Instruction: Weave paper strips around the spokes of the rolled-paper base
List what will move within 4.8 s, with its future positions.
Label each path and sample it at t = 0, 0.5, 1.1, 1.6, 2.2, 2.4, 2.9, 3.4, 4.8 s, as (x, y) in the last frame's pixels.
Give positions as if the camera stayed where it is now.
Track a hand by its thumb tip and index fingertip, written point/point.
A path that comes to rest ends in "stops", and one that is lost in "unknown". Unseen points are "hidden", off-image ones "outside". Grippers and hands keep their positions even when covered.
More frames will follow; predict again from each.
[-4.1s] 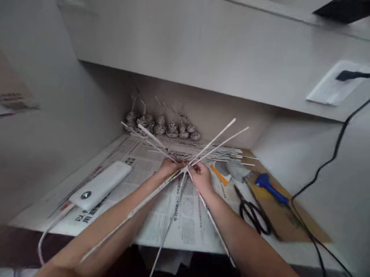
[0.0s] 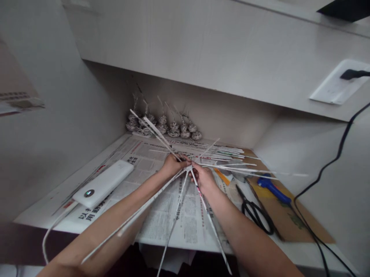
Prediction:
rolled-paper woven base with spokes: (188, 168) (189, 167) (189, 169) (190, 169) (186, 167) (189, 169) (192, 165) (195, 161) (188, 169)
right hand: (192, 162)/(192, 166) (193, 163)/(193, 166) (192, 164)/(192, 165) (192, 161)/(192, 164) (189, 162)/(193, 165) (190, 162)/(193, 164) (193, 159)/(194, 163) (197, 158)/(198, 163) (193, 161)/(194, 163)

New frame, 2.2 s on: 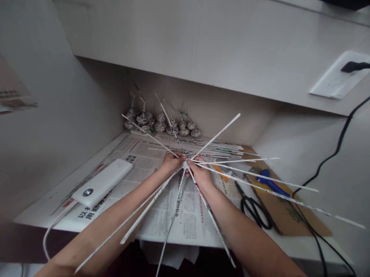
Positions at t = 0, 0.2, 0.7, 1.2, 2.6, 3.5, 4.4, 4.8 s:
rolled-paper woven base with spokes: (185, 165) (187, 166) (190, 162) (194, 159) (187, 167) (188, 168) (185, 165) (186, 163)
left hand: (191, 157)/(184, 158) (192, 159)/(187, 159) (191, 156)/(186, 158) (193, 164)/(193, 157) (192, 159)/(189, 160) (192, 163)/(188, 163) (188, 158)/(185, 160) (189, 157)/(185, 159)
right hand: (188, 160)/(191, 162) (189, 160)/(192, 162) (192, 157)/(192, 160) (196, 155)/(197, 160) (191, 159)/(193, 161) stops

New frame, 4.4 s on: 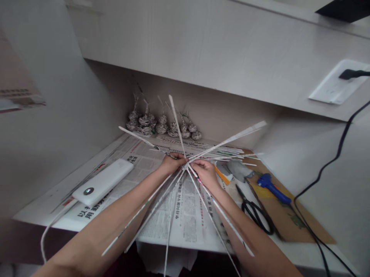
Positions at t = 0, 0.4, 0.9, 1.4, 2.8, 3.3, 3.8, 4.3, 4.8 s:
rolled-paper woven base with spokes: (186, 166) (187, 164) (183, 156) (190, 164) (191, 167) (192, 168) (194, 169) (193, 168) (191, 167)
left hand: (189, 159)/(186, 161) (190, 159)/(186, 160) (184, 152)/(181, 155) (191, 158)/(186, 160) (194, 159)/(191, 161) (195, 162)/(191, 161) (196, 163)/(195, 162) (193, 163)/(193, 161) (193, 161)/(191, 162)

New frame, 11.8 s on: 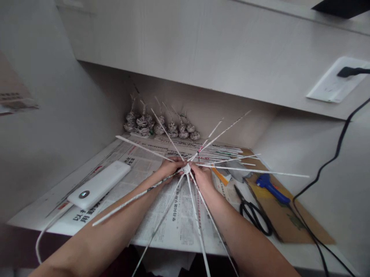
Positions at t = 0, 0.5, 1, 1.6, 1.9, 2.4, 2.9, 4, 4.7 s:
left hand: (190, 162)/(186, 162) (190, 163)/(188, 161) (190, 164)/(189, 161) (190, 162)/(188, 161) (189, 161)/(186, 162) (189, 163)/(186, 157) (181, 163)/(184, 160) (187, 168)/(185, 165) (185, 162)/(182, 163)

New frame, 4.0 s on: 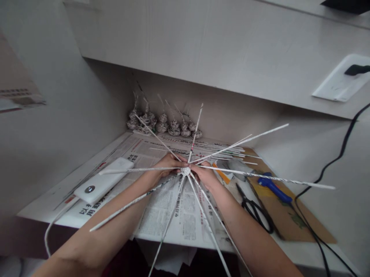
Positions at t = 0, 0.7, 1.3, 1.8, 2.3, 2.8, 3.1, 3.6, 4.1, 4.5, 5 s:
rolled-paper woven base with spokes: (186, 171) (184, 166) (178, 154) (183, 151) (190, 157) (194, 168) (194, 167) (192, 169) (191, 168) (188, 167) (188, 168)
left hand: (190, 165)/(188, 163) (187, 160)/(185, 160) (180, 150)/(177, 153) (181, 149)/(179, 149) (187, 153)/(185, 154) (194, 162)/(191, 162) (189, 167)/(190, 161) (193, 161)/(187, 161) (193, 163)/(185, 160) (191, 161)/(186, 159) (189, 163)/(187, 160)
right hand: (188, 164)/(190, 166) (192, 158)/(192, 164) (191, 161)/(189, 158) (205, 154)/(199, 151) (197, 158)/(192, 158) (193, 157)/(194, 161) (193, 157)/(194, 162) (190, 159)/(193, 165) (191, 159)/(192, 164) (189, 161)/(192, 162) (189, 161)/(191, 162)

